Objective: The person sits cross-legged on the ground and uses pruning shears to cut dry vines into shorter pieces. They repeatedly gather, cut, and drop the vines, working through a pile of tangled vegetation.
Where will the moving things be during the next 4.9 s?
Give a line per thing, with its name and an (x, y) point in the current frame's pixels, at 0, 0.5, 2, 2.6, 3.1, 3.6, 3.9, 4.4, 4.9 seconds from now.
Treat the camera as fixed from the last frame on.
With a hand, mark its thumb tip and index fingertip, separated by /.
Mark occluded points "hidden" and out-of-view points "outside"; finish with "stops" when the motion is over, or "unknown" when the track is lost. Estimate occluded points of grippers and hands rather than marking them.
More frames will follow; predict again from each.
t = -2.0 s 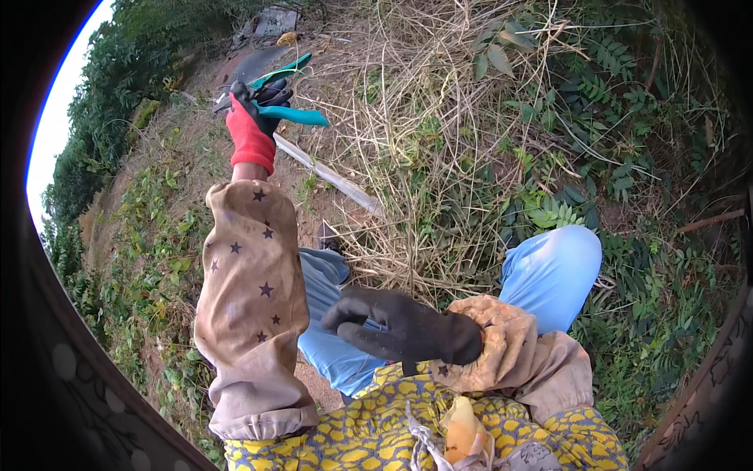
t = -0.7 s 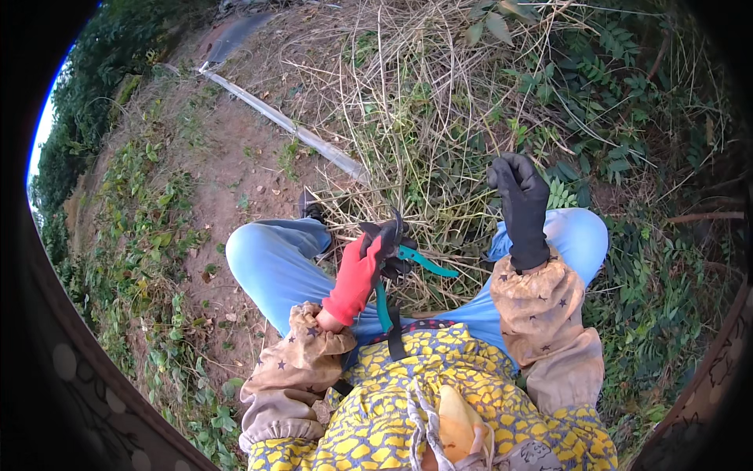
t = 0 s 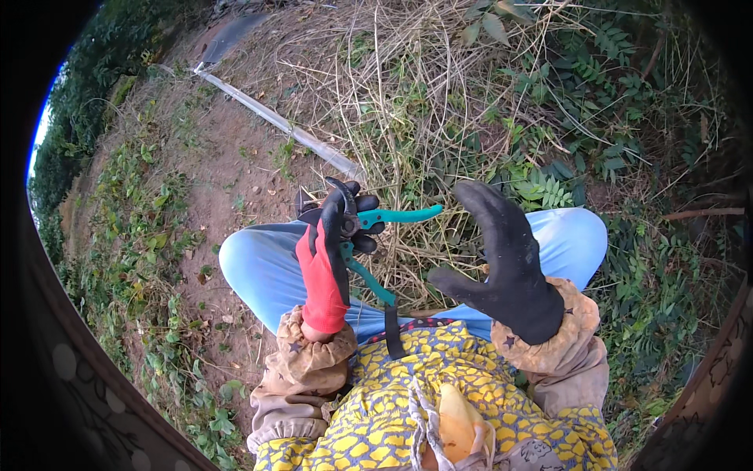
teal-handled pruning shears: (356, 230) (403, 238) (431, 240) (419, 255) (434, 234) (409, 248) (404, 258) (437, 227) (436, 218)
long pale dry vine stem: hidden hidden (397, 140) (380, 143) (369, 137) (371, 135) (381, 137) (397, 136) (407, 154)
left hand: (333, 209)/(349, 190) (381, 224)/(394, 212) (332, 198)/(352, 201) (391, 190)/(402, 196) (377, 178)/(388, 176) (387, 196)/(396, 186) (392, 185)/(397, 175) (387, 212)/(391, 204) (413, 254)/(409, 259)
right hand: (439, 275)/(469, 193) (406, 268)/(424, 209) (421, 243)/(419, 252) (409, 259)/(415, 270) (424, 240)/(423, 250) (405, 256)/(417, 237) (402, 268)/(410, 252) (423, 234)/(427, 236) (432, 220)/(424, 210)

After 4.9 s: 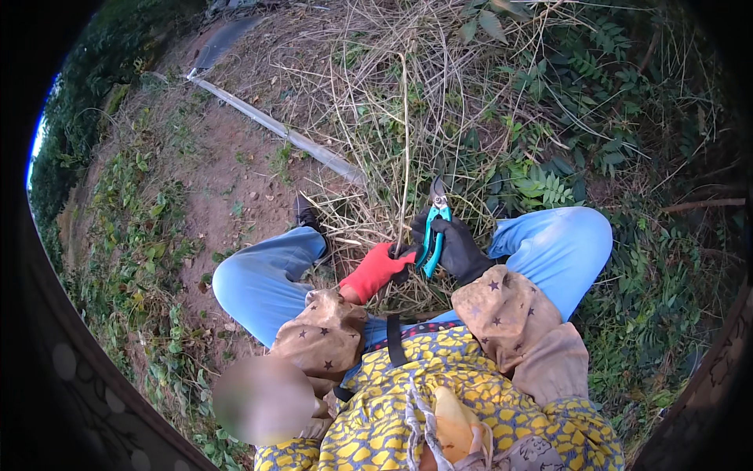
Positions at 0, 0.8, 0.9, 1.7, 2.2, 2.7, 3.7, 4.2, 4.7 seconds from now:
teal-handled pruning shears: (438, 219) (425, 231) (429, 232) (408, 265) (394, 279) (417, 247) (406, 255) (390, 278) (419, 239)
long pale dry vine stem: (407, 155) (406, 160) (407, 160) (392, 169) (370, 170) (371, 164) (402, 188) (373, 182) (393, 182)
left hand: (417, 256)/(412, 261) (412, 274)/(411, 271) (411, 273)/(410, 272) (361, 237)/(361, 232) (374, 194)/(381, 189) (369, 208)/(376, 201) (368, 229)/(370, 221) (369, 203)/(374, 195) (385, 230)/(389, 221)
right hand: (434, 222)/(425, 211) (421, 235)/(406, 238) (426, 235)/(414, 234) (410, 280)/(417, 261) (401, 291)/(398, 263) (402, 258)/(409, 245) (405, 265)/(413, 249) (395, 288)/(395, 269) (406, 238)/(400, 238)

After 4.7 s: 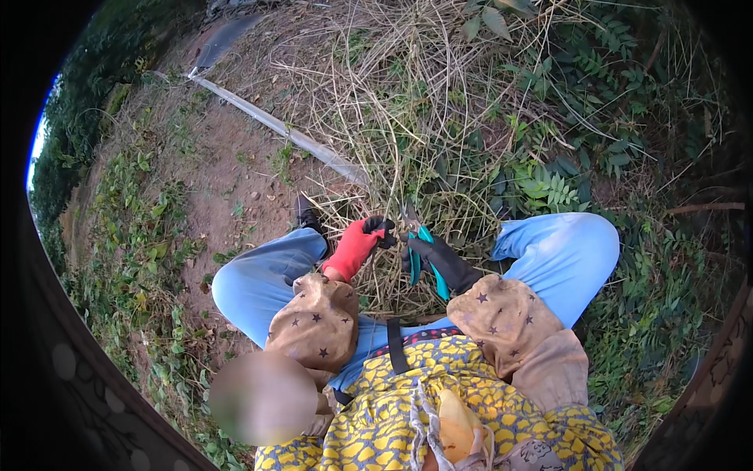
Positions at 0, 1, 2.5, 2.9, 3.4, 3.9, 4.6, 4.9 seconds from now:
teal-handled pruning shears: (421, 241) (419, 244) (399, 275) (414, 259) (420, 244) stops
curved dry vine stem: hidden hidden (385, 183) (378, 173) (401, 176) (386, 176) (398, 175) (400, 175)
left hand: (386, 232)/(390, 223) (393, 246)/(398, 244) (388, 231)/(389, 232) (376, 219)/(382, 217) (394, 245)/(401, 244) (383, 231)/(387, 224) (396, 243)/(391, 211) (395, 245)/(389, 222)
right hand: (408, 241)/(402, 240) (408, 247)/(409, 256) (399, 281)/(406, 264) (408, 270)/(422, 261) (415, 236)/(403, 249) (411, 242)/(400, 259) (412, 240)/(401, 260) (413, 237)/(405, 255)

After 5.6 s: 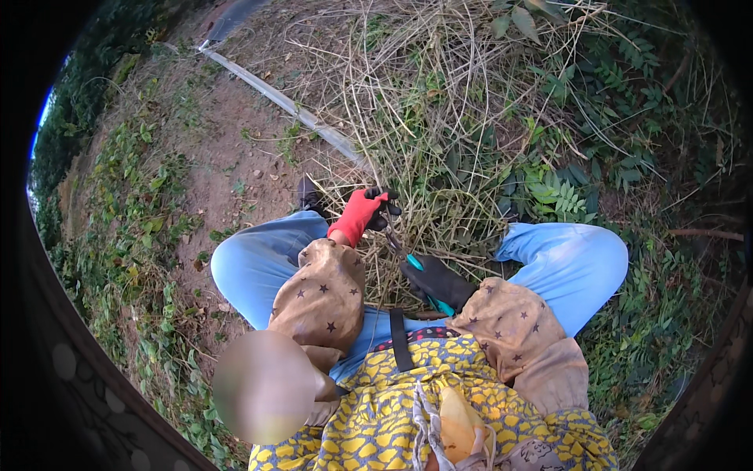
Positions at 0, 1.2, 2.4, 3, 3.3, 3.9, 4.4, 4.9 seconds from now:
teal-handled pruning shears: (414, 263) (424, 244) (422, 248) (426, 237) (437, 233) (440, 232) (414, 243) (413, 253)
curved dry vine stem: (373, 162) (409, 183) (407, 191) hidden hidden hidden hidden hidden
thin dry vine piece: hidden hidden hidden hidden hidden (397, 180) (383, 201) (388, 215)
left hand: (390, 193)/(395, 194) (402, 258)/(403, 254) (395, 229)/(378, 210) (374, 191)/(384, 195) (401, 198)/(401, 207) (403, 185)/(408, 191) (387, 235)/(387, 237) (388, 260)/(389, 254)
right hand: (397, 267)/(409, 276) (425, 223)/(404, 245) (412, 240)/(407, 252) (416, 229)/(412, 242) (432, 221)/(423, 233) (433, 222)/(424, 233) (410, 233)/(396, 251) (412, 234)/(395, 259)

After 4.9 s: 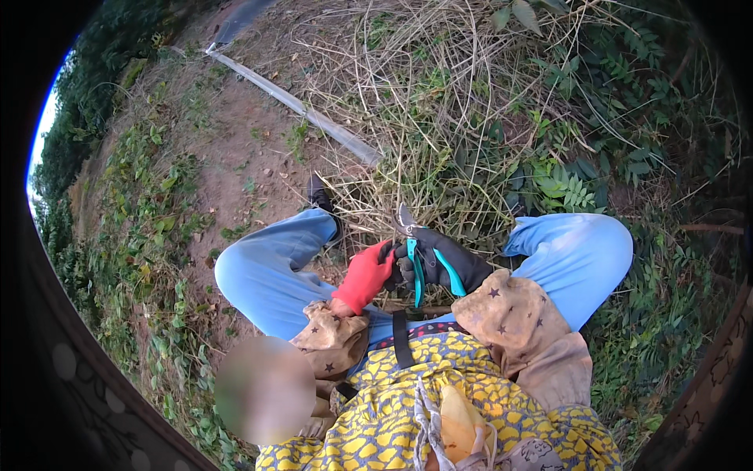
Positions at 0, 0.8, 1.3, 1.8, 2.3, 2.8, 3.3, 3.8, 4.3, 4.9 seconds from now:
teal-handled pruning shears: (418, 247) (411, 258) (416, 252) (429, 238) (424, 236) (417, 246) (426, 236) (424, 235) (416, 240) (405, 257)
thin dry vine piece: (394, 210) (390, 203) (399, 202) (405, 220) (395, 247) hidden hidden hidden hidden hidden
dry vine with withered leaves: hidden hidden hidden hidden hidden hidden hidden (389, 168) (383, 199) (382, 208)
left hand: (394, 255)/(396, 249) (392, 246)/(390, 234) (402, 254)/(400, 240) (406, 267)/(407, 263) (390, 285)/(387, 272) (354, 263)/(345, 258) (335, 169)/(322, 177) (365, 147)/(380, 162) (362, 245)/(375, 246) (383, 275)/(378, 261)
right hand: (417, 229)/(400, 254) (411, 241)/(395, 268) (413, 237)/(403, 262) (412, 232)/(411, 239) (407, 235)/(412, 245) (406, 249)/(420, 248) (410, 239)/(423, 240) (407, 236)/(417, 234) (405, 234)/(399, 247) (401, 242)/(388, 269)

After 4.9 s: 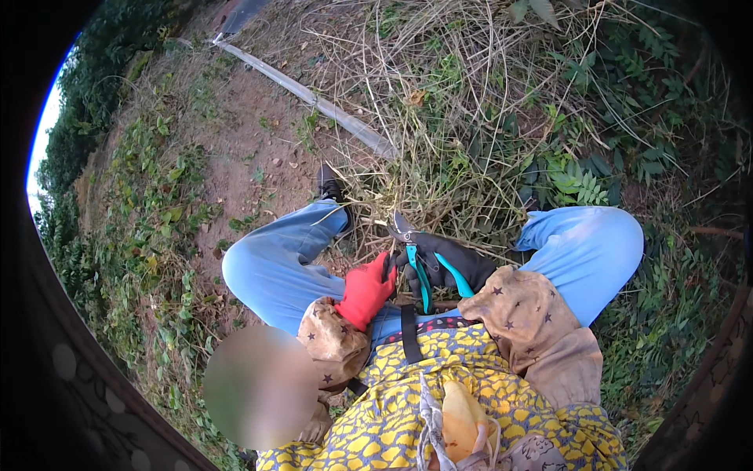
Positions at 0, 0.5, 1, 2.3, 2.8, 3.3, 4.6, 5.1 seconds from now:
teal-handled pruning shears: (418, 251) (419, 247) (428, 239) (427, 243) (430, 234) (438, 229) (451, 216) (454, 216)
dry vine with withered leaves: (394, 200) (396, 199) (400, 201) (403, 212) (407, 230) hidden (405, 152) (433, 184)
left hand: (395, 269)/(390, 254) (399, 265)/(390, 256) (397, 267)/(394, 256) (398, 283)/(393, 270) (399, 287)/(404, 281) (367, 251)/(378, 247) (394, 196)/(382, 180) (393, 251)/(394, 226)
right hand: (414, 235)/(401, 263) (417, 230)/(404, 257) (428, 220)/(410, 246) (423, 220)/(415, 248) (422, 220)/(416, 238) (424, 223)/(425, 237) (441, 205)/(434, 218) (437, 207)/(439, 223)

